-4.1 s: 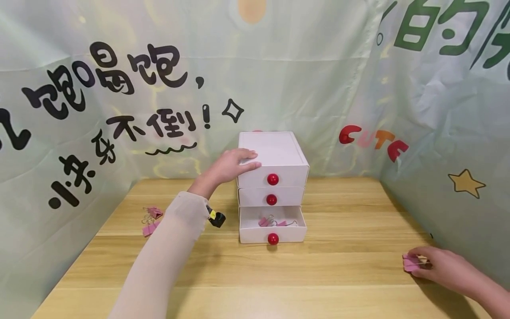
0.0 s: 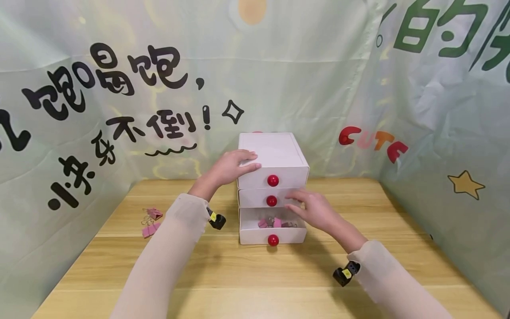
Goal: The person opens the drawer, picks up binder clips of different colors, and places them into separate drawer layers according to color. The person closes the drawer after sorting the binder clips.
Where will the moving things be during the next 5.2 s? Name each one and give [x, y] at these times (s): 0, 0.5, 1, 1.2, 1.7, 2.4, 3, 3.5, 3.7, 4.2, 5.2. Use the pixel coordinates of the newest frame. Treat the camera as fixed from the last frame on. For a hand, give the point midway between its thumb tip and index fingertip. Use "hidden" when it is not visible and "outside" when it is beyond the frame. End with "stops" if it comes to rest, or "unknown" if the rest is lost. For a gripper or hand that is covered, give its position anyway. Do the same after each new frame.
right hand: [289, 204] [296, 189] [301, 172] [302, 166] [297, 160] [296, 160] unknown

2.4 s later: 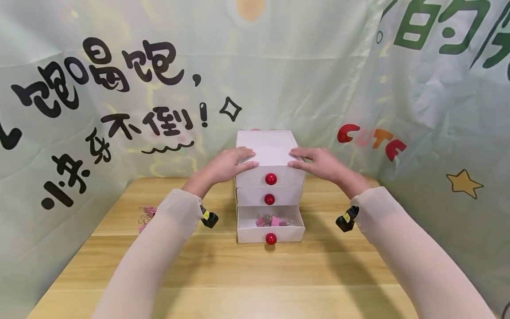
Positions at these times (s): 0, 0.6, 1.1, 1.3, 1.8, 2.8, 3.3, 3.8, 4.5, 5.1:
pink binder clip: [143, 227] [143, 227] [143, 227] [143, 227] [143, 227] [153, 228] [158, 227] [159, 230] [162, 230] [170, 223]
left hand: [260, 158] [237, 160] [209, 175] [199, 183] [176, 202] [160, 224] [162, 226] [164, 233] [167, 235] [177, 224]

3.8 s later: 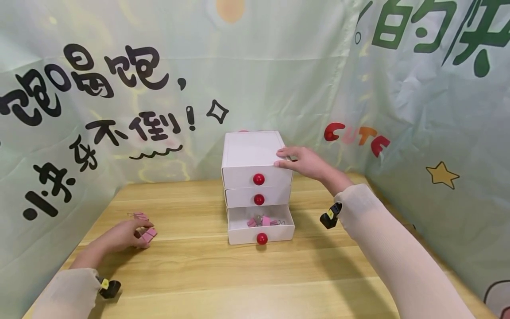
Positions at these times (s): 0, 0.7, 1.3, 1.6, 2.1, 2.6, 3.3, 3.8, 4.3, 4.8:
pink binder clip: [148, 235] [151, 234] [160, 227] [170, 226] [190, 219] [216, 213] [241, 211] [250, 223] stops
left hand: [154, 238] [157, 240] [167, 228] [178, 227] [199, 221] [224, 215] [249, 213] [250, 218] [228, 213] [200, 213]

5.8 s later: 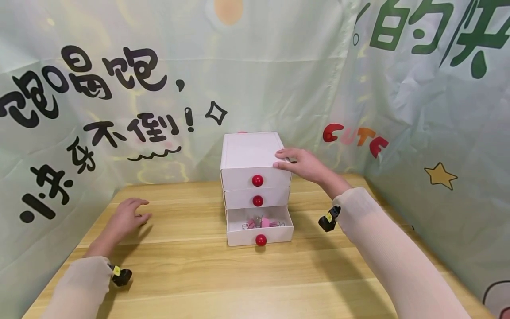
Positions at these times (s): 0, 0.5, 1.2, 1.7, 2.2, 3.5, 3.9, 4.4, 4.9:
pink binder clip: [138, 221] [138, 221] [138, 218] [139, 219] [152, 218] [204, 213] [223, 212] [240, 214] [247, 218]
left hand: [152, 210] [144, 210] [146, 217] [148, 220] [160, 217] [214, 214] [231, 212] [247, 214] [256, 221]

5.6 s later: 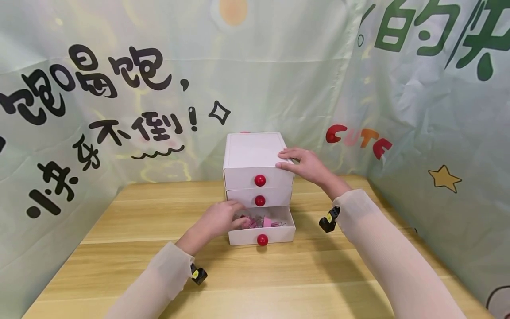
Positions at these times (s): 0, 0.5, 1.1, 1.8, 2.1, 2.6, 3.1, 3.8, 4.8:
left hand: [251, 217] [254, 225] [263, 240] [266, 246] [266, 246] [269, 243] [267, 235] [265, 227] [266, 224]

